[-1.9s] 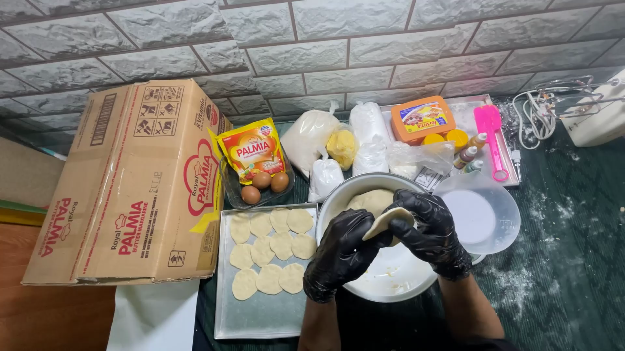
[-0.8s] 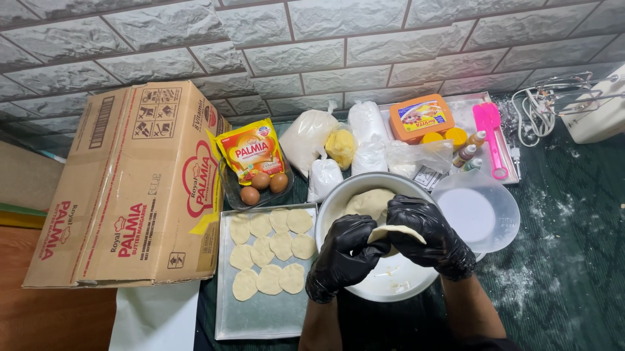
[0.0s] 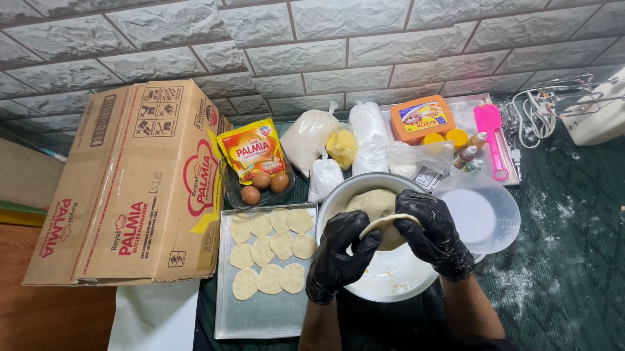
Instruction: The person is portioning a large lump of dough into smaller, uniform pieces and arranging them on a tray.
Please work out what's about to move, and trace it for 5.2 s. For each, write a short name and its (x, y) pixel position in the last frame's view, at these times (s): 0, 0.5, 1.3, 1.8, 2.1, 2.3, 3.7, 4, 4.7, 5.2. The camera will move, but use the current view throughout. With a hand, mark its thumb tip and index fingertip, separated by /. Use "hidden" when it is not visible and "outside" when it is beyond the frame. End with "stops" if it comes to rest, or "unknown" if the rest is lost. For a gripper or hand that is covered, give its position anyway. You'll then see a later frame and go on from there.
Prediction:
left hand: (378, 230)/(363, 245) (379, 233)/(359, 247) (380, 234)/(366, 242) (387, 235)/(369, 241) (378, 238)/(368, 249) (391, 243)/(384, 234) (374, 225)/(370, 229) (381, 233)/(376, 238) (390, 228)/(380, 236) (386, 247)/(382, 247)
right hand: (401, 219)/(399, 225) (408, 231)/(392, 210) (401, 220)/(401, 225) (397, 219)/(400, 213) (393, 241)/(398, 233) (401, 228)/(399, 225) (376, 229)/(388, 211) (381, 231)/(386, 225) (386, 214)/(383, 201) (379, 226)/(384, 216)

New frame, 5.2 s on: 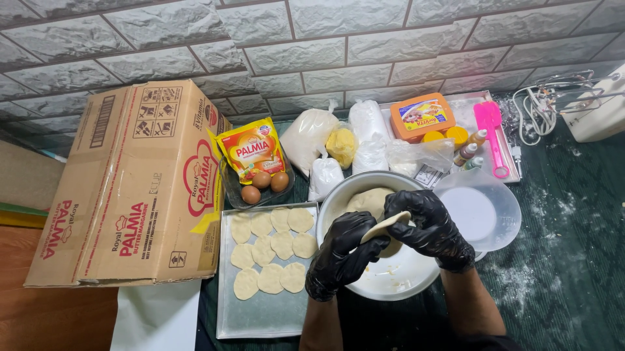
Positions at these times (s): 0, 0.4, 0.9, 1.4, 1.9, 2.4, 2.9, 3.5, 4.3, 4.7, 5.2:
flattened dough disc: (386, 227) (385, 231) (382, 230) (381, 227) (376, 228) (380, 218) (378, 220) (375, 228) (371, 222) (312, 241) (234, 302)
left hand: (386, 245)/(382, 244) (375, 232)/(378, 233) (381, 243)/(378, 234) (370, 221)/(374, 223) (370, 221)/(368, 223) (377, 226)/(365, 237) (372, 213)/(363, 234) (364, 216)/(357, 233) (368, 216)/(362, 220) (320, 233)/(319, 223) (239, 306)/(238, 297)
right hand: (379, 224)/(384, 214) (383, 232)/(387, 229) (371, 243)/(376, 231) (377, 221)/(381, 230) (370, 228)/(384, 234) (380, 219)/(380, 217) (382, 216)/(390, 218) (377, 241)/(395, 232) (372, 230)/(395, 233) (366, 248)/(360, 205) (390, 230)/(369, 226)

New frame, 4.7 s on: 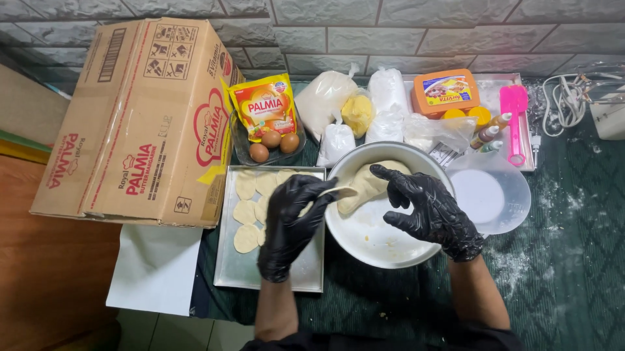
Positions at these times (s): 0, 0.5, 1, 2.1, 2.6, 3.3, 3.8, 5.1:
flattened dough disc: (330, 196) (237, 252) (308, 258) (315, 242) stops
large dough lump: (367, 183) (367, 183) (367, 183) (367, 183) (385, 179) (387, 179) (413, 170) (340, 157)
left hand: (336, 191)/(337, 181) (242, 257)/(240, 249) (307, 254)/(303, 253) (365, 175)/(360, 178) (369, 137)/(376, 140) (370, 142)/(376, 142) (396, 195)/(397, 163) (325, 123)/(327, 118)
right hand: (378, 214)/(376, 172) (399, 203)/(379, 196) (401, 205)/(380, 200) (364, 207)/(354, 188) (357, 218)/(355, 205) (384, 199)/(384, 187) (425, 177)/(431, 167) (388, 219)/(398, 208)

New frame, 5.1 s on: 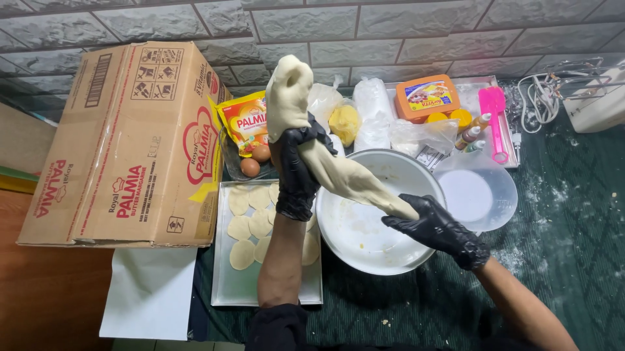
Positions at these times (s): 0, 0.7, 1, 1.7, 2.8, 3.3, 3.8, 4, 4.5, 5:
large dough lump: (327, 161) (385, 198) (381, 185) (384, 190) (383, 182) (373, 171) (372, 172) (375, 174) stops
small dough piece: hidden hidden hidden hidden hidden hidden (410, 174) (426, 174) (401, 178) (398, 184)
left hand: (313, 132)/(315, 127) (362, 205)/(358, 186) (378, 224)/(361, 171) (385, 188)/(376, 181) (390, 193)/(376, 171) (354, 171)/(362, 155) (346, 172)/(353, 161) (359, 171)/(365, 159) (373, 183)/(379, 165) (371, 161)/(358, 181)
right hand: (382, 221)/(391, 210) (462, 185)/(460, 208) (411, 188)/(401, 172) (398, 219)/(412, 198) (415, 201)/(409, 182) (391, 178)/(398, 172) (407, 158)/(408, 175) (438, 156)/(431, 173) (401, 169)/(400, 168) (400, 176)/(399, 191)

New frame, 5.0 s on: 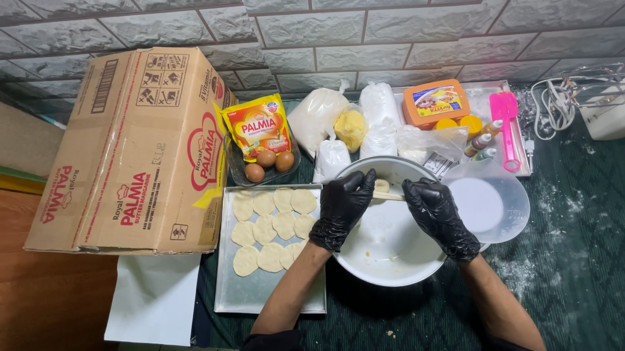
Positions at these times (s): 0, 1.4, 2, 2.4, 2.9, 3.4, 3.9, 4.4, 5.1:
large dough lump: (379, 190) (377, 196) (376, 194) (376, 193) (376, 205) (362, 232) (366, 229) (369, 227) (369, 220)
small dough piece: (402, 196) (457, 196) (457, 196) (455, 198) (479, 181) (394, 195) stops
left hand: (375, 173)/(361, 193) (375, 202)/(382, 190) (367, 194)/(378, 188) (383, 200)/(382, 197) (390, 197)/(392, 180) (397, 202)/(392, 184) (384, 197)/(384, 188) (382, 193)/(383, 183) (385, 205)/(386, 194)
right hand: (405, 188)/(404, 203) (512, 208)/(513, 193) (494, 205)/(494, 191) (464, 201)/(456, 187) (490, 192)/(485, 175) (398, 200)/(390, 188) (406, 202)/(406, 188) (392, 199)/(390, 181) (399, 186)/(404, 189)

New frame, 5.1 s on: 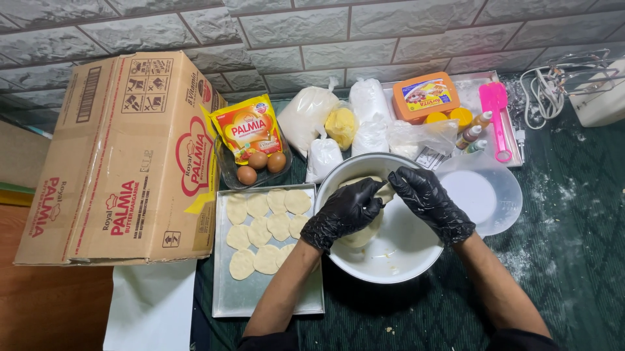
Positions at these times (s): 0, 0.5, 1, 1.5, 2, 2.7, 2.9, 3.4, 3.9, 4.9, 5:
small dough piece: (389, 188) (388, 185) (387, 182) (386, 179) (368, 169) (353, 163) (354, 164) (366, 165) (377, 183) (468, 163) (488, 180)
left hand: (379, 201)/(379, 190) (378, 207)/(376, 184) (360, 193)/(355, 174) (366, 187)/(357, 169) (363, 176)/(361, 167) (355, 170)/(348, 168) (355, 169)/(349, 168) (364, 176)/(359, 164) (375, 186)/(369, 166) (385, 193)/(379, 176) (385, 192)/(378, 177)
right hand: (392, 181)/(397, 184) (386, 195)/(394, 185) (437, 180)/(438, 189) (388, 181)/(383, 170) (384, 188)/(387, 177) (373, 189)/(373, 180) (375, 194)/(372, 181) (382, 188)/(375, 171) (382, 185)/(378, 174) (480, 172)/(475, 156) (490, 186)/(483, 174)

